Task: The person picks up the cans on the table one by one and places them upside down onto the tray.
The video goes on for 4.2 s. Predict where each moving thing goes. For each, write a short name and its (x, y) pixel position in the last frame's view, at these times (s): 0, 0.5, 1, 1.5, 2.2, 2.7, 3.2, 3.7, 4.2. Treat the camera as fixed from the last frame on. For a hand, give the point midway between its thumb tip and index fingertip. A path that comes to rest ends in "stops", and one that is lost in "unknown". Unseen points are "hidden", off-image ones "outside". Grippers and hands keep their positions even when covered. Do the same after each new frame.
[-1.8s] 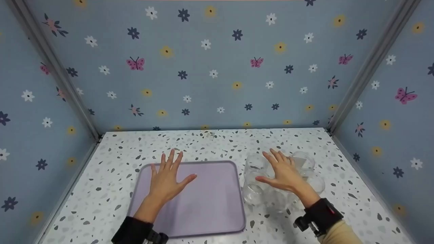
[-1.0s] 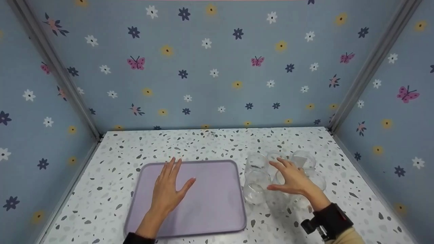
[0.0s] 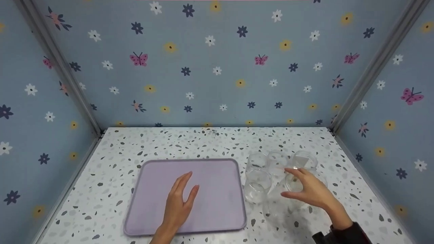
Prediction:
large clear plastic jar: (283, 192) (274, 194) (259, 195) (252, 196) (241, 200) (232, 201) (225, 199) (214, 193) (201, 184)
left hand: (191, 176) (199, 180) (205, 184) (211, 186) (211, 192) (210, 194) (205, 189) (197, 181) (190, 172)
right hand: (278, 178) (276, 180) (271, 176) (268, 177) (256, 182) (250, 184) (249, 178) (247, 177) (246, 170)

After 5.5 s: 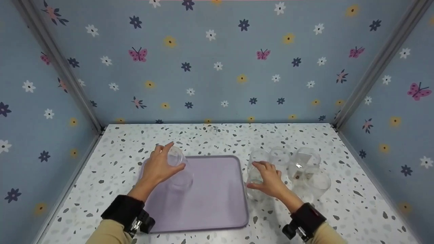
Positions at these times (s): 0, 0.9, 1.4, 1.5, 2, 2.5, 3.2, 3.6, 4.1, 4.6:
large clear plastic jar: (178, 169) (164, 162) (159, 160) (159, 160) (156, 161) stops
left hand: (174, 150) (164, 143) (159, 142) (158, 142) (155, 142) (153, 140) (157, 137) (165, 134) (180, 134) (187, 138)

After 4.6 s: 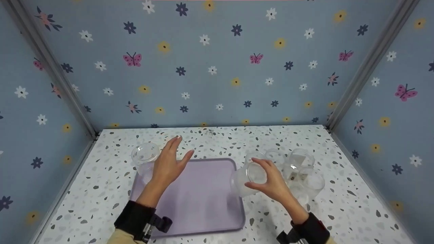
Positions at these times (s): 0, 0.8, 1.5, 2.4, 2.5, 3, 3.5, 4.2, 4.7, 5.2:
medium frosted plastic jar: (248, 180) (241, 180) (233, 192) (230, 201) (230, 200) (228, 200) (224, 197) (209, 188) (199, 182) (194, 177)
left hand: (182, 141) (199, 159) (205, 175) (212, 186) (211, 187) (210, 186) (209, 182) (200, 173) (193, 165) (193, 160)
right hand: (244, 168) (245, 169) (243, 180) (240, 187) (240, 187) (238, 187) (240, 180) (242, 169) (240, 161) (241, 156)

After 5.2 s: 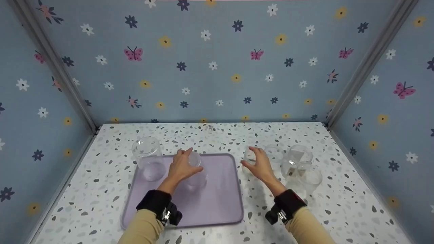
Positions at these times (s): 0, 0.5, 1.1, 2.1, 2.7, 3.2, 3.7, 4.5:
small clear plastic jar: (252, 161) (252, 161) (252, 161) (252, 161) (252, 162) (252, 162) (247, 158) (238, 165)
left hand: (192, 154) (190, 151) (191, 150) (193, 150) (194, 140) (195, 138) (201, 141) (206, 152)

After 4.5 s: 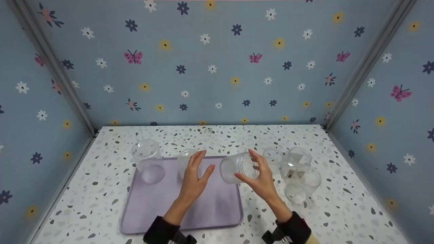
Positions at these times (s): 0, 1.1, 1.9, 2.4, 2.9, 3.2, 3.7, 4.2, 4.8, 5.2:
small clear plastic jar: (238, 167) (229, 183) (230, 185) (228, 184) (225, 180) (224, 176) (219, 171) (219, 169) (220, 167) (221, 166)
left hand: (206, 154) (213, 172) (215, 175) (216, 174) (217, 169) (217, 166) (217, 160) (219, 159) (221, 156) (223, 156)
right hand: (238, 158) (235, 171) (237, 173) (239, 172) (246, 171) (253, 168) (271, 165) (289, 165) (300, 165) (298, 166)

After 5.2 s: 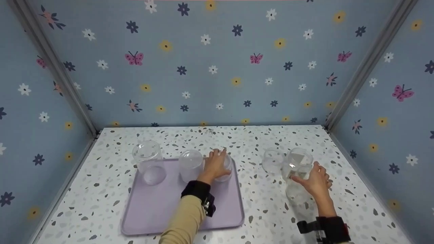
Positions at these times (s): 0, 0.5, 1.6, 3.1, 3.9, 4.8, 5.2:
tall slim clear plastic jar: (304, 187) (303, 187) (293, 188) (258, 182) (243, 187) (238, 185) (226, 188)
left hand: (224, 157) (226, 156) (231, 152) (230, 168) (221, 175) (218, 178) (210, 179)
right hand: (300, 167) (298, 169) (290, 169) (265, 171) (255, 175) (249, 172) (249, 167)

